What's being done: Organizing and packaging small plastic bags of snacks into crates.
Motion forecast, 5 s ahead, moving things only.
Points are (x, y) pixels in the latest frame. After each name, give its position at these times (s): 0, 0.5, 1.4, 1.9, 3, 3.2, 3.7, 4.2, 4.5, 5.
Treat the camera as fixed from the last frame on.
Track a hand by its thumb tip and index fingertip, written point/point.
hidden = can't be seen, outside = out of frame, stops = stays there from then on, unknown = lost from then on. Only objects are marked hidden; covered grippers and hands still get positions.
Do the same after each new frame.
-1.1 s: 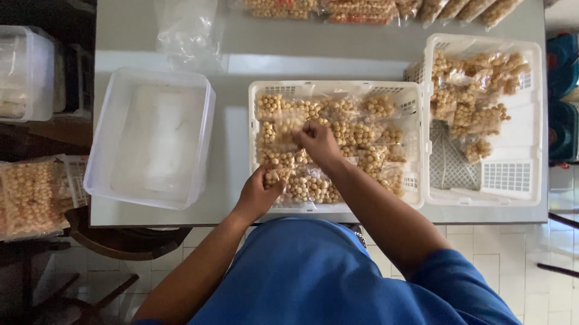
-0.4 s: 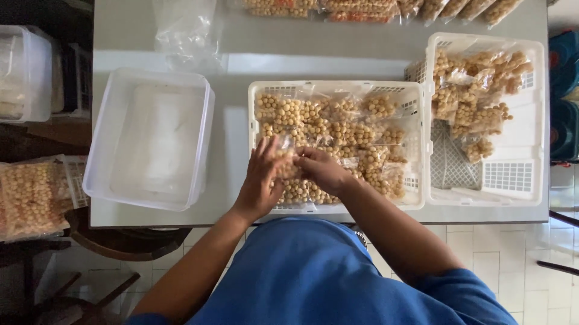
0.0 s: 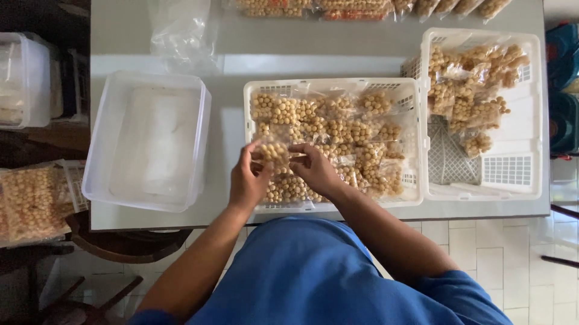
small clear bag of round snacks: (273, 152) (267, 139) (264, 145) stops
small clear bag of round snacks: (489, 109) (489, 109) (489, 109) (489, 109) (492, 104) (491, 105) (498, 106) (508, 131) (449, 147) (364, 136)
small clear bag of round snacks: hidden hidden hidden hidden hidden hidden hidden (476, 138) (418, 158) (348, 155)
small clear bag of round snacks: hidden hidden hidden hidden hidden hidden hidden (476, 146) (420, 168) (343, 171)
left hand: (275, 165)/(258, 138) (284, 174)/(281, 150) (293, 184)/(293, 154) (297, 180)/(294, 151) (296, 171)/(280, 150) (295, 172)/(281, 151) (295, 171)/(281, 151) (300, 168)/(291, 147) (356, 160)/(343, 135) (326, 164)/(345, 152)
right hand: (289, 166)/(291, 151) (320, 175)/(320, 160) (334, 149)/(351, 120) (431, 133)/(430, 128) (474, 105)/(479, 119) (476, 106)/(475, 122) (471, 112)/(474, 121) (491, 134)/(488, 139) (438, 157)/(433, 153) (351, 161)/(356, 143)

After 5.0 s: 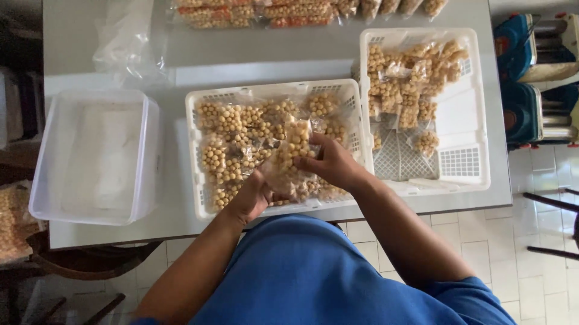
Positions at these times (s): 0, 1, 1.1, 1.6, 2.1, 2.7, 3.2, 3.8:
small clear bag of round snacks: (297, 137) (256, 147) (254, 147) (264, 135) (257, 116) stops
small clear bag of round snacks: (289, 157) (271, 172) (269, 170) (274, 169) (280, 175) (357, 109) (336, 132) (333, 138)
small clear bag of round snacks: (282, 173) (262, 177) (260, 175) (265, 172) (262, 167) (254, 169) (249, 171) (250, 177)
left hand: (261, 167)/(286, 154) (266, 162)/(271, 156) (264, 163)/(268, 155) (261, 156)/(264, 159) (253, 154)/(260, 154) (242, 157)/(245, 157) (238, 160)/(240, 160) (239, 163)/(242, 161)
right hand: (286, 163)/(295, 145) (271, 179)/(279, 161) (274, 177)/(277, 155) (284, 170)/(282, 154) (292, 171)/(287, 163) (367, 113)/(361, 117) (334, 131)/(334, 125) (263, 131)/(262, 110)

